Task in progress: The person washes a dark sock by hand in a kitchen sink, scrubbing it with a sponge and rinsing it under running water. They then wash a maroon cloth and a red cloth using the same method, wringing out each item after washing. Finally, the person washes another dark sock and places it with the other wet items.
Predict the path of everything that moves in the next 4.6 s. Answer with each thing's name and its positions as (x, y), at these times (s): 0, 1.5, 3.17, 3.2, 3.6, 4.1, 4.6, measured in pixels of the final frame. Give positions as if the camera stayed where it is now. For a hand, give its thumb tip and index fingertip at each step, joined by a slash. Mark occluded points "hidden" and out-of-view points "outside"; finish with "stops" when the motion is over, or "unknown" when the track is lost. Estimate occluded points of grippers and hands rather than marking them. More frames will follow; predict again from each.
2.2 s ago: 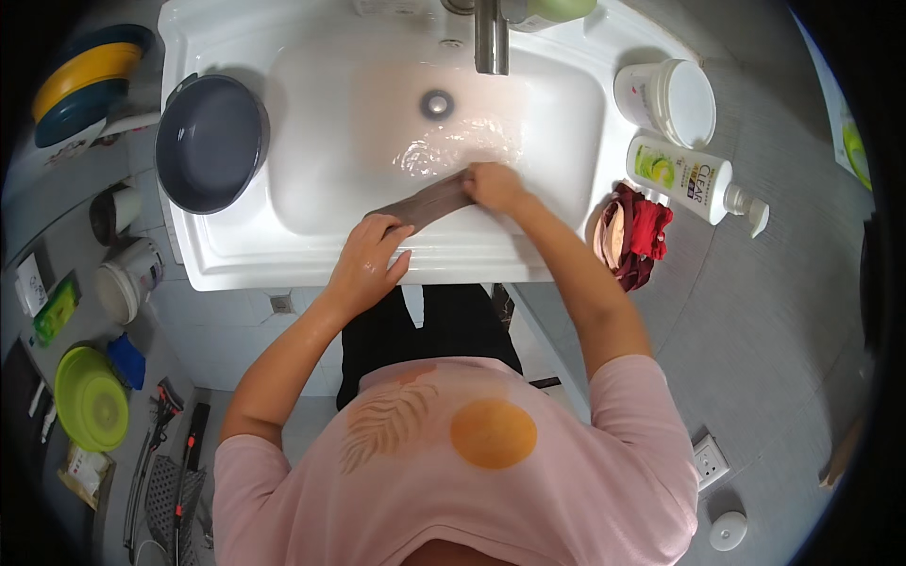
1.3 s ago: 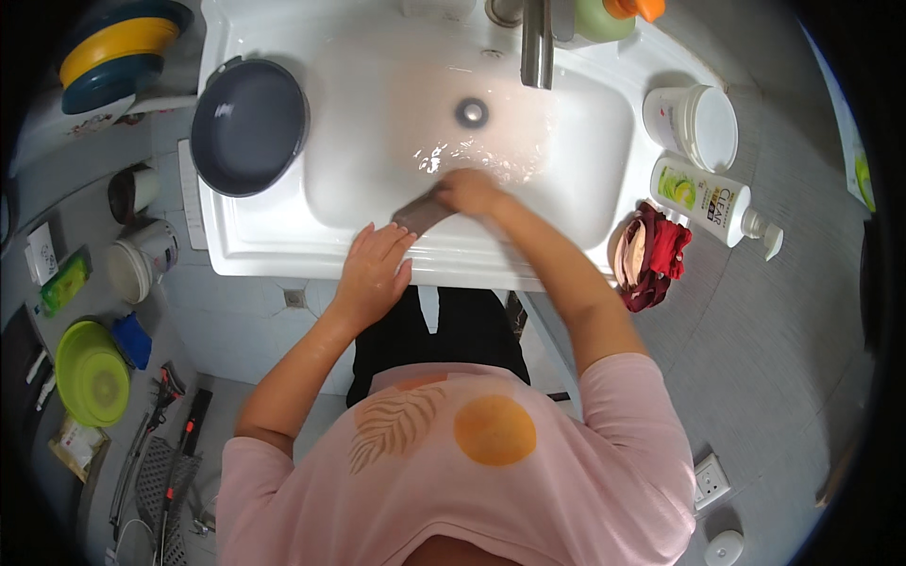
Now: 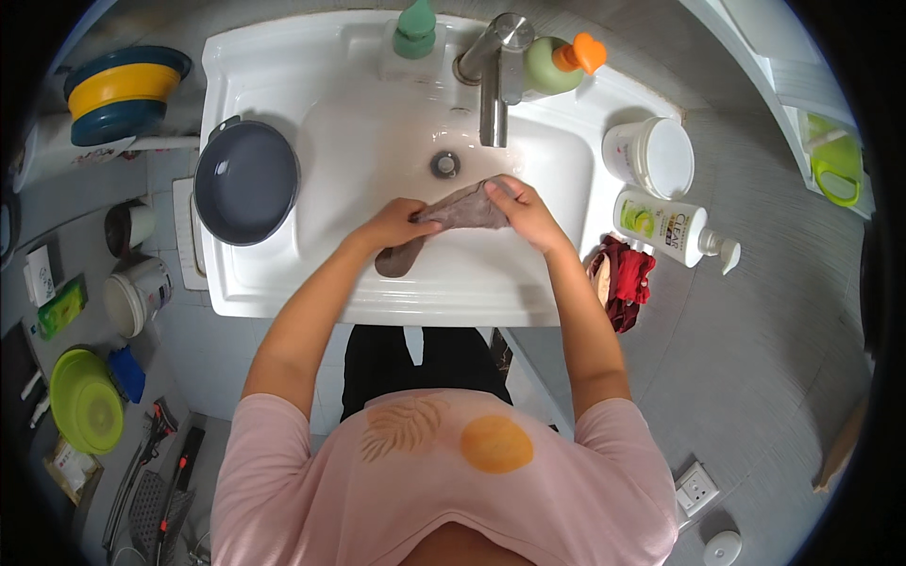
gray-brown sock: (453, 212) (432, 187) (421, 190) (415, 193) (441, 187) (453, 182) (461, 213)
left hand: (435, 228)/(429, 223) (409, 193)/(403, 191) (430, 177)/(436, 189) (431, 177)/(435, 189) (406, 201)/(385, 183) (434, 199)/(434, 167) (455, 231)/(467, 208)
right hand: (490, 182)/(481, 190) (456, 204)/(460, 183) (397, 214)/(406, 205) (400, 206)/(410, 197) (478, 208)/(476, 188) (491, 193)/(482, 171) (466, 209)/(445, 204)

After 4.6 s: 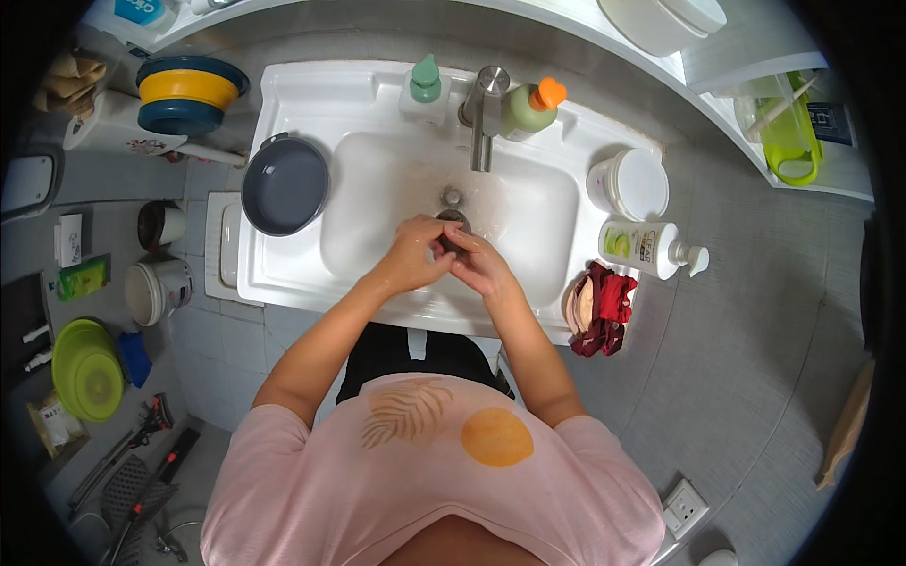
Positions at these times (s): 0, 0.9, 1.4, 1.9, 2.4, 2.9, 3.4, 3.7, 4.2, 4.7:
gray-brown sock: (452, 229) (434, 237) (426, 241) (445, 247) (482, 243) hidden hidden hidden hidden (512, 232)
dark gray plastic basin: (285, 185) (285, 185) (285, 185) (287, 186) (359, 177) (358, 184) (340, 205) (340, 201) (285, 221) (288, 214)
metal drain stopper: (452, 197) (452, 197) (452, 197) (452, 197) (452, 197) (452, 197) (451, 199) (450, 197) (460, 197) (481, 215)
left hand: (446, 243)/(456, 224) (466, 164)/(459, 193) (416, 208)/(421, 217) (296, 227)/(303, 221) (336, 220)/(311, 179) (329, 230)/(308, 184) (316, 251)/(288, 212) (316, 249)/(289, 211) (275, 271)/(241, 239) (276, 263)/(243, 230)
right hand: (455, 226)/(439, 223) (427, 229)/(453, 233) (416, 254)/(424, 241) (435, 242)/(436, 235) (471, 245)/(474, 237) (475, 239)/(472, 215) (455, 225)/(453, 203) (455, 204)/(459, 196) (468, 205)/(473, 190) (498, 230)/(506, 214)

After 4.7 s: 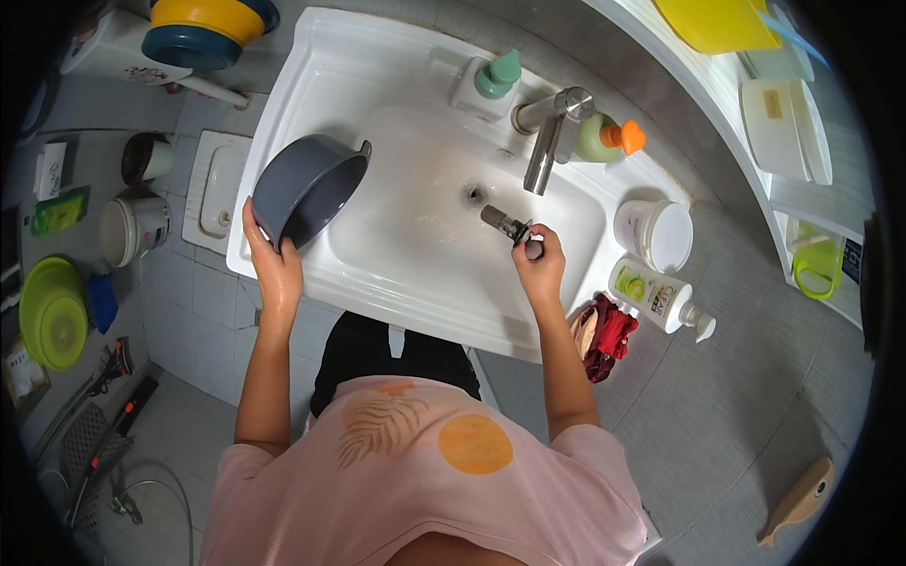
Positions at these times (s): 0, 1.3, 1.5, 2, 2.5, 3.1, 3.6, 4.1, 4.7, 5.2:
gray-brown sock: (535, 250) (548, 261) (548, 262) (541, 267) (559, 228) (527, 238) hidden hidden hidden hidden
dark gray plastic basin: (309, 191) (317, 190) (317, 189) (315, 191) (316, 196) (307, 198) (294, 200) (289, 206) (297, 202) (360, 200)
metal drain stopper: (511, 228) (523, 232) (523, 232) (514, 243) (521, 183) (483, 230) (477, 172) (507, 209) (476, 195) (475, 198)
left hand: (280, 240)/(248, 197) (285, 238)/(254, 194) (285, 239)/(255, 193) (284, 239)/(254, 195) (284, 242)/(255, 197) (279, 243)/(250, 201) (268, 249)/(237, 209) (266, 256)/(234, 215) (269, 252)/(240, 211) (317, 238)/(297, 192)
right hand: (521, 245)/(533, 230) (533, 252)/(545, 240) (533, 253)/(545, 241) (526, 261)/(536, 245) (551, 198)/(546, 167) (510, 243)/(507, 215) (483, 180)/(497, 166) (508, 217)/(519, 208) (474, 201)/(487, 195) (477, 200)/(487, 213)

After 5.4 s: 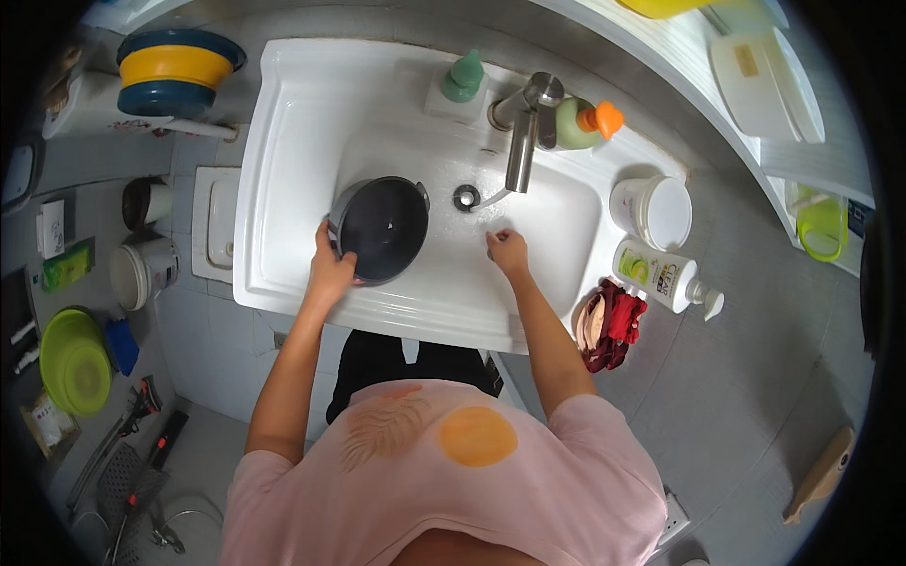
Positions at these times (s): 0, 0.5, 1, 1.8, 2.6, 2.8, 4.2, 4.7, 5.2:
gray-brown sock: hidden (522, 293) (421, 245) (283, 120) stops
dark gray plastic basin: (381, 228) (478, 205) stops
maroon bra with beige cups: (599, 325) (599, 325) (599, 325) (621, 339) (596, 359) (577, 358) (496, 229) (490, 217) (565, 279)
bright red cloth: (623, 316) (623, 316) (623, 316) (631, 321) (577, 338) (612, 331) (612, 318) stops
left hand: (348, 254)/(326, 219) (452, 225)/(437, 201) (458, 233)/(446, 215) (372, 235)/(377, 230) (554, 334)/(552, 322) (524, 326)/(530, 309) (395, 295)/(399, 291) (384, 301)/(388, 296) (475, 311)/(456, 258)
right hand: (487, 234)/(492, 242) (505, 288)/(512, 281) (406, 258)/(419, 222) (615, 335)/(627, 327) (575, 350)/(585, 323) (598, 340)/(612, 316) (526, 219)/(500, 231) (500, 204)/(509, 217) (594, 281)/(607, 242)

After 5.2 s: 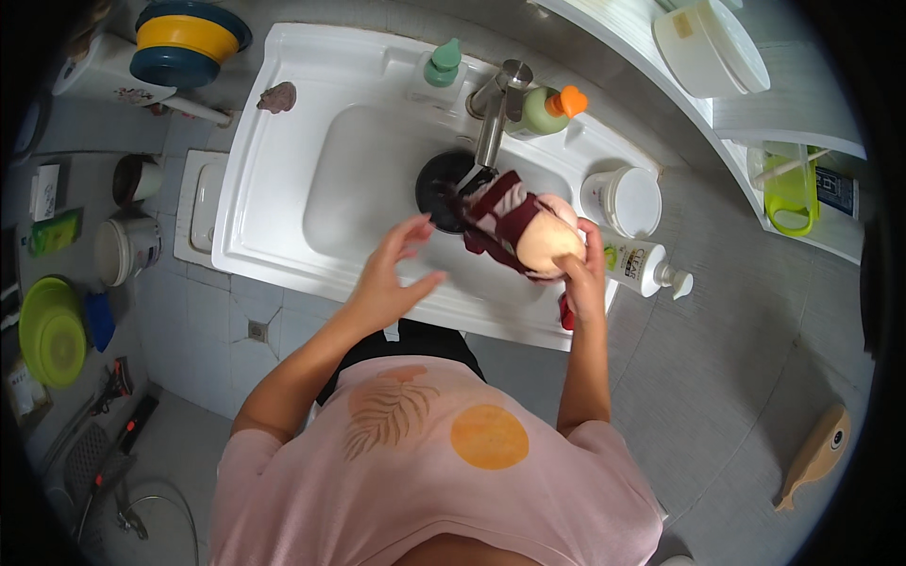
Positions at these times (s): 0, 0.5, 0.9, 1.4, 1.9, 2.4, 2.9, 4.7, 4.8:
maroon bra with beige cups: (521, 229) (553, 216) (551, 181) (477, 226) (465, 222) (460, 217) (452, 223) (446, 231) (443, 227)
left hand: (439, 273)/(424, 222) (533, 235)/(532, 204) (526, 178)/(525, 148) (458, 238)/(465, 214) (444, 192)/(446, 193) (445, 187)/(448, 191) (437, 190)/(453, 187) (448, 238)/(455, 203) (448, 230)/(455, 191)
right hand: (559, 255)/(572, 220) (597, 239)/(610, 196) (594, 195)/(607, 177) (505, 221)/(514, 197) (453, 191)/(462, 182) (452, 185)/(460, 177) (429, 183)/(438, 185) (480, 258)/(456, 205) (480, 271)/(452, 218)

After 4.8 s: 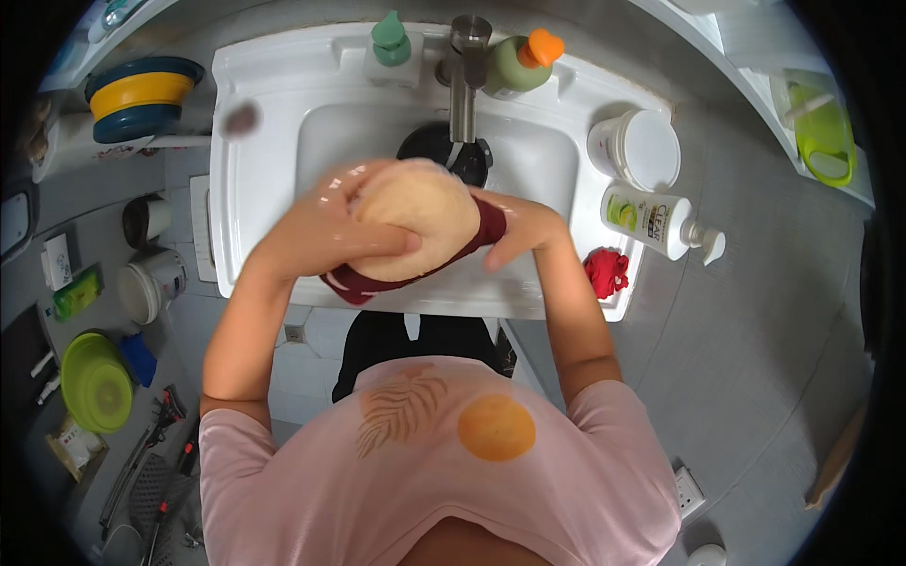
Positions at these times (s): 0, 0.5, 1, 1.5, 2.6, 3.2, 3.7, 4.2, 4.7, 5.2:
maroon bra with beige cups: (413, 229) (311, 217) (427, 195) (431, 188) (445, 178) (443, 192) (415, 196) (396, 226) (365, 188) (337, 222)
left hand: (410, 239)/(417, 187) (240, 182)/(250, 127) (410, 194)/(395, 187) (425, 176)/(423, 175) (419, 150)/(439, 148) (425, 154)/(442, 157) (397, 179)/(411, 174) (378, 230)/(384, 200) (384, 205)/(378, 193) (262, 215)/(367, 131)
right hand: (468, 268)/(428, 213) (408, 282)/(385, 252) (454, 168)/(459, 153) (436, 166)/(441, 141) (433, 162)/(434, 148) (434, 144)/(447, 148) (427, 183)/(433, 159) (408, 238)/(406, 196) (379, 259)/(400, 201) (389, 235)/(308, 238)

